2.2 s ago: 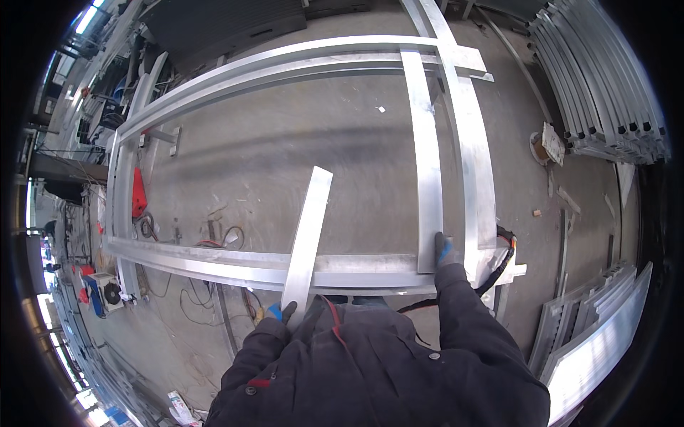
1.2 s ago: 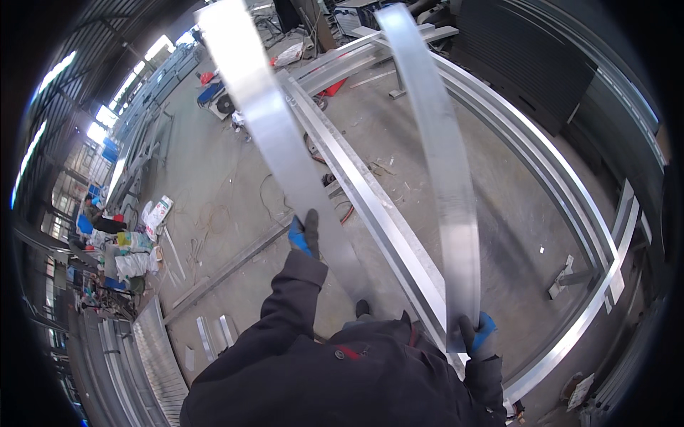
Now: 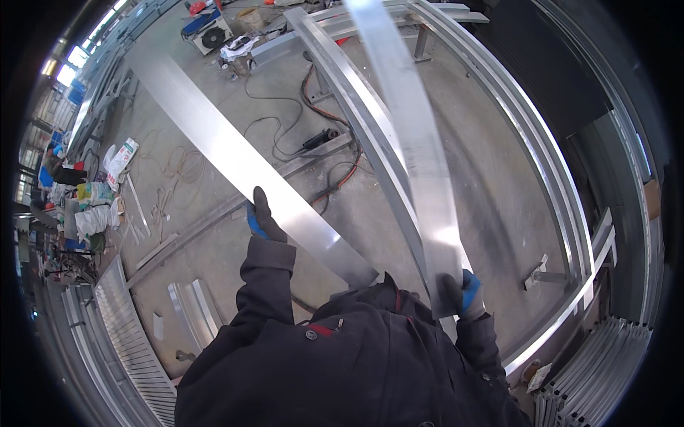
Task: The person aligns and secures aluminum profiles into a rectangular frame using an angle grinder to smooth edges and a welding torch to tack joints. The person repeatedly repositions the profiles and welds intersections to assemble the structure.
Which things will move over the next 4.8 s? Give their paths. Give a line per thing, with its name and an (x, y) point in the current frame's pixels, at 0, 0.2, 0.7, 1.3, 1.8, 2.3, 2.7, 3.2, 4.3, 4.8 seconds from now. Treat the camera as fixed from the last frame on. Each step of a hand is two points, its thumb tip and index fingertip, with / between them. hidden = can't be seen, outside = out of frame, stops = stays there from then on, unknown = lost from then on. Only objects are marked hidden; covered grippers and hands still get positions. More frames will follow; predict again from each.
aluminum profile: (248, 176) (255, 165) (249, 213) (220, 193) (158, 148) (170, 98) hidden hidden hidden hidden
aluminum profile: (420, 144) (336, 131) (248, 186) (224, 190) (158, 173) (168, 124) (205, 80) (290, 45) (330, 45) (330, 45)
left hand: (257, 190)/(262, 179) (258, 178)/(271, 165) (231, 204)/(250, 184) (193, 190)/(208, 171) (133, 172)/(143, 152) (145, 111)/(156, 106) (205, 62)/(217, 61) (287, 34)/(297, 44) (286, 64)/(289, 68) (283, 88)/(291, 90)
right hand: (444, 277)/(444, 279) (413, 272)/(419, 272) (360, 267)/(374, 262) (339, 204)/(343, 189) (269, 148)/(270, 143) (268, 95)/(274, 92) (309, 73)/(306, 82) (342, 73)/(343, 83) (299, 109)/(299, 110) (280, 122)/(280, 132)

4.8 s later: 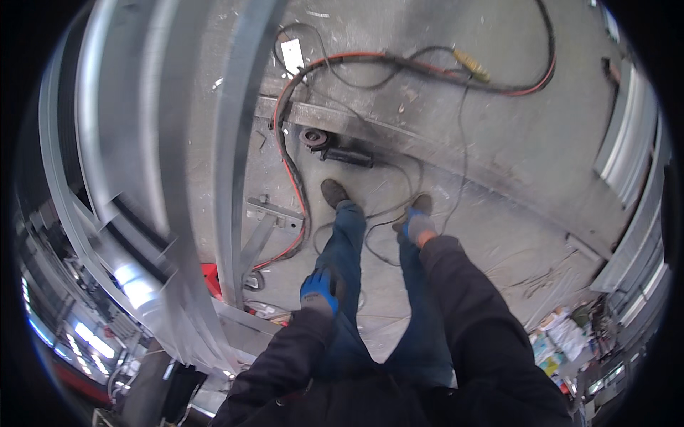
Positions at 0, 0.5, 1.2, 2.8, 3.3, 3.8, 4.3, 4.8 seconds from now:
aluminum profile: (173, 294) (173, 294) (173, 294) (173, 294) (173, 294) (189, 304) (158, 258) (161, 241)
angle grinder: (333, 149) (329, 154) (443, 287) hidden hidden hidden hidden hidden
left hand: (337, 284)/(328, 266) (316, 288)/(308, 272) (422, 326)/(428, 297) unknown
right hand: (394, 225)/(406, 211) (351, 170)/(350, 154) (431, 377)/(473, 332) unknown

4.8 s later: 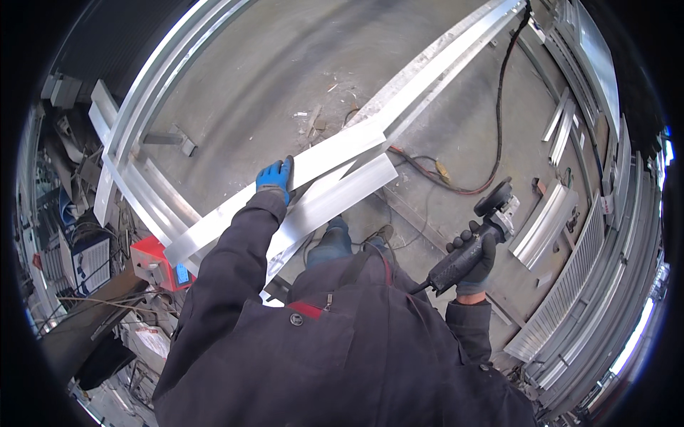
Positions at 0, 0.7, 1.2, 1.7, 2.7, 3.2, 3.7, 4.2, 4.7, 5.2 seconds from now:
aluminum profile: (299, 219) (296, 210) (299, 212) (301, 216) (299, 214) (299, 213) (299, 213) (298, 210) (279, 218) (234, 200)
aluminum profile: (269, 185) (262, 171) stops
angle grinder: (477, 241) (442, 226) (411, 217) (409, 212) (408, 212) (409, 212) (409, 212) (410, 216) (411, 236) (409, 226)
left hand: (293, 190)/(288, 157) (327, 220)/(316, 191) (327, 218)/(318, 190) (331, 217)/(321, 192) (328, 218)/(319, 189) (327, 218)/(319, 188) (329, 217)/(319, 189) (326, 214)/(317, 184) (305, 214)/(291, 186) (235, 225)/(200, 202)
right hand: (491, 237)/(472, 222) (442, 232)/(432, 222) (409, 225)/(403, 221) (408, 221)/(402, 214) (409, 219)/(401, 214) (408, 219)/(400, 216) (410, 218)/(400, 217) (412, 224)/(401, 220) (414, 235)/(405, 228) (411, 227)/(404, 217)

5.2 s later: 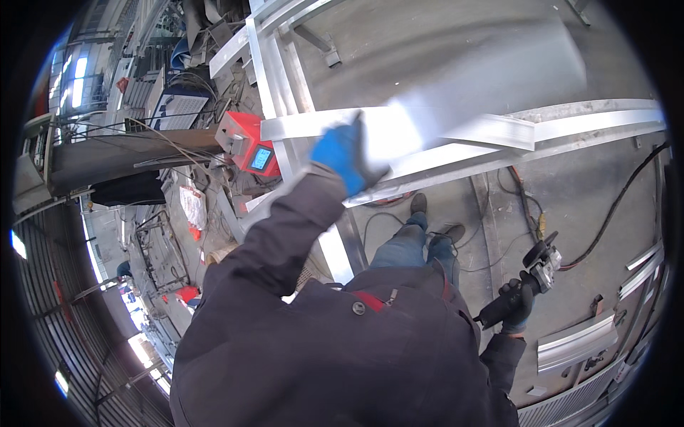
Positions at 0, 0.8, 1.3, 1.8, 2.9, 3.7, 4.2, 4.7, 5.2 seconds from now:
aluminum profile: (379, 137) (336, 167) (342, 157) (372, 170) (390, 204) (397, 198) (402, 202) stops
left hand: (377, 166)/(352, 114) (298, 125)/(301, 136) (300, 127)/(294, 141) (403, 195)/(415, 163) (418, 229)/(435, 197) (417, 220)/(430, 189) (418, 222)/(431, 192) stops
right hand: (528, 289)/(523, 273) (529, 291)/(529, 278) (513, 293)/(514, 279) (523, 295)/(517, 286) (533, 281)/(526, 281) (527, 290)/(516, 290) (529, 283)/(523, 281) (533, 279)/(525, 279) (533, 279)/(524, 279)

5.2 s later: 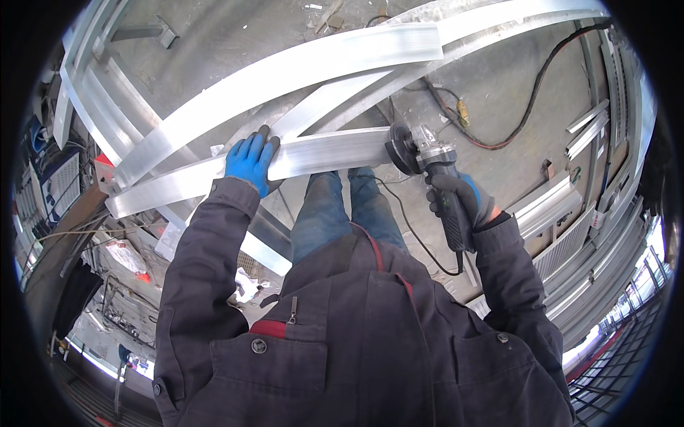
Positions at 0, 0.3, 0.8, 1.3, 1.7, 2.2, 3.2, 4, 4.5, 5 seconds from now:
aluminum profile: (244, 167) (245, 168) (244, 164) (243, 148) (247, 140) (241, 148) (290, 95) stops
aluminum profile: (263, 78) (263, 78) (263, 78) (263, 78) (263, 78) (263, 78) (251, 78) (265, 123) (246, 142) (248, 134)
angle grinder: (438, 179) (438, 180) (440, 201) (440, 214) (438, 218) (441, 228) (442, 239) (448, 232) (447, 242) (420, 210)
left hand: (280, 175)/(274, 137) (278, 175)/(272, 138) (270, 173)/(269, 135) (271, 170)/(267, 126) (267, 167)/(265, 126) (260, 173)/(253, 138) (234, 108)/(211, 71) (222, 165)/(207, 123) (218, 174)/(202, 135) (287, 154)/(287, 108)
right hand: (438, 179)/(429, 181) (439, 181)/(430, 183) (445, 199)/(434, 201) (447, 217)/(435, 215) (445, 225)/(435, 219) (449, 235)/(438, 229) (446, 247)/(437, 238) (452, 232)/(442, 231) (447, 248)/(439, 238) (414, 223)/(410, 213)

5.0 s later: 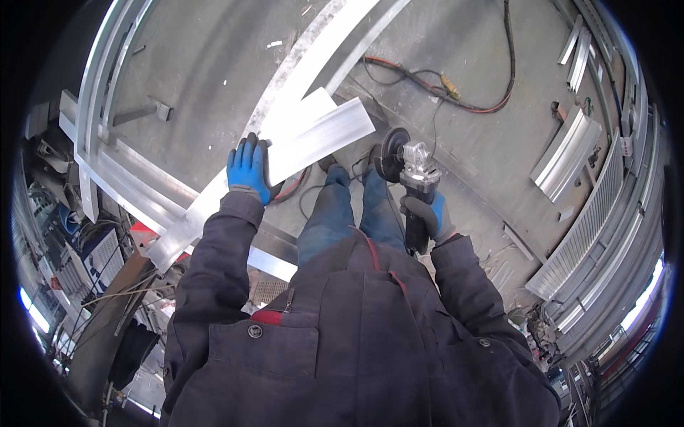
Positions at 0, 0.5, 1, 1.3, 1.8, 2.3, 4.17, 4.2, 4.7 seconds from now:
aluminum profile: (256, 171) (266, 166) (264, 167) (264, 167) (265, 167) (264, 167) (214, 191) (218, 187) (225, 176)
angle grinder: (414, 187) (403, 179) (400, 175) (400, 174) (400, 174) (400, 172) (463, 182) (465, 183) (453, 195)
left hand: (280, 176)/(264, 138) (279, 177)/(267, 141) (279, 179)/(266, 142) (278, 178)/(266, 142) (278, 179)/(264, 141) (277, 178)/(264, 141) (131, 204)/(143, 189) (138, 201)/(150, 188) (173, 189)/(186, 185)
right hand: (410, 202)/(406, 193) (398, 195)/(394, 182) (397, 191)/(391, 182) (399, 191)/(392, 180) (399, 188)/(392, 181) (399, 188)/(392, 179) (464, 186)/(456, 173) (466, 187)/(459, 175) (451, 211)/(446, 192)

